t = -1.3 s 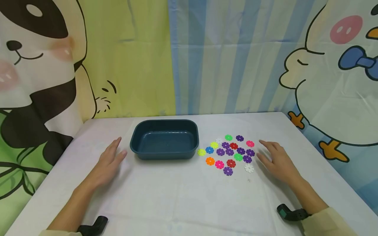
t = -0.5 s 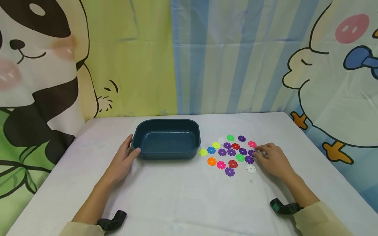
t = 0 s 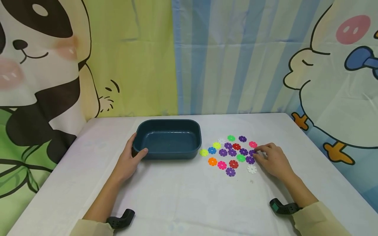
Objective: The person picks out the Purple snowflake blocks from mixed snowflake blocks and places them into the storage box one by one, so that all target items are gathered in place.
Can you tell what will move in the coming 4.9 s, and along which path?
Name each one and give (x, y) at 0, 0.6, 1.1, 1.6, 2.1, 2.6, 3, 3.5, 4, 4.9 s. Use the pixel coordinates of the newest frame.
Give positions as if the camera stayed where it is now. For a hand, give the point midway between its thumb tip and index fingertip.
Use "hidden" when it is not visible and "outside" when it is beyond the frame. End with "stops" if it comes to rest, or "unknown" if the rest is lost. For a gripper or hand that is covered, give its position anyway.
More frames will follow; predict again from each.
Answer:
purple snowflake block: (252, 153) (253, 151) (255, 150) (257, 145) (255, 143) (250, 141) (245, 139) (238, 137) (232, 134) (224, 132)
right hand: (254, 154) (254, 153) (256, 150) (259, 144) (257, 142) (252, 140) (247, 138) (240, 135) (234, 133) (225, 130)

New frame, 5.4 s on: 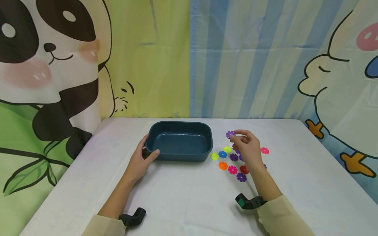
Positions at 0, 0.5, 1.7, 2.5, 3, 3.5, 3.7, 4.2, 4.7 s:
purple snowflake block: (230, 134) (224, 133) (216, 131) (208, 130) (204, 128) (198, 127) (196, 126) (192, 125) (188, 125)
right hand: (232, 133) (226, 131) (217, 129) (209, 128) (204, 126) (198, 126) (196, 125) (191, 125) (188, 125)

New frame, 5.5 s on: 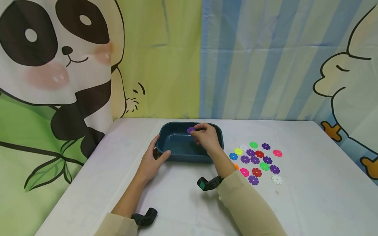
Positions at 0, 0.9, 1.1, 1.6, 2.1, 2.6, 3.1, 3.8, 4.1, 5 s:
purple snowflake block: (191, 130) (181, 130) (179, 131) (175, 133) (175, 137) stops
right hand: (191, 130) (181, 130) (178, 131) (175, 132) (175, 137) (176, 138) (174, 137) (176, 133) (180, 131) (192, 134)

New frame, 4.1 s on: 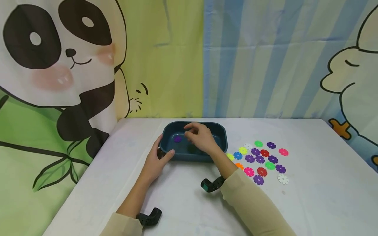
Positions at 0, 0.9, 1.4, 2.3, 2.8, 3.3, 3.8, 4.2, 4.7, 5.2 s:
right hand: (183, 131) (196, 134) (210, 135) (223, 138) (231, 141) (239, 150) (243, 161) (251, 168) (255, 178) (256, 180)

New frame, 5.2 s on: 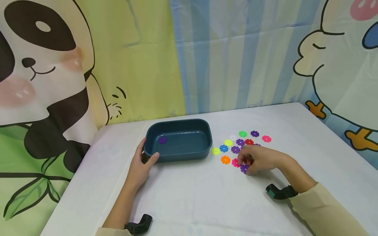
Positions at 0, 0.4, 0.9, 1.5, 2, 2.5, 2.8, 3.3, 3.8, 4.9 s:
purple snowflake block: (245, 168) (244, 168) (243, 167) (242, 168) (242, 168) (236, 161) (235, 154) (237, 143) (239, 133) (231, 133)
right hand: (242, 171) (241, 170) (241, 169) (240, 172) (238, 173) (234, 165) (233, 159) (233, 145) (238, 132) (230, 132)

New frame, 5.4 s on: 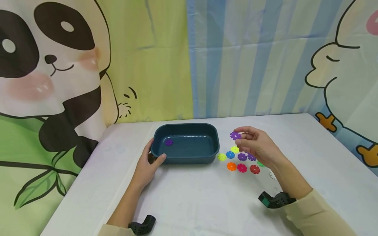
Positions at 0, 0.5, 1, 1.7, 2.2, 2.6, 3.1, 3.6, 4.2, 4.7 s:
purple snowflake block: (235, 136) (228, 131) (223, 130) (214, 130) (204, 131) (197, 131) (194, 130) (189, 130) (182, 132) (179, 132)
right hand: (233, 136) (227, 132) (221, 130) (211, 130) (201, 131) (194, 132) (192, 131) (186, 131) (179, 132) (176, 133)

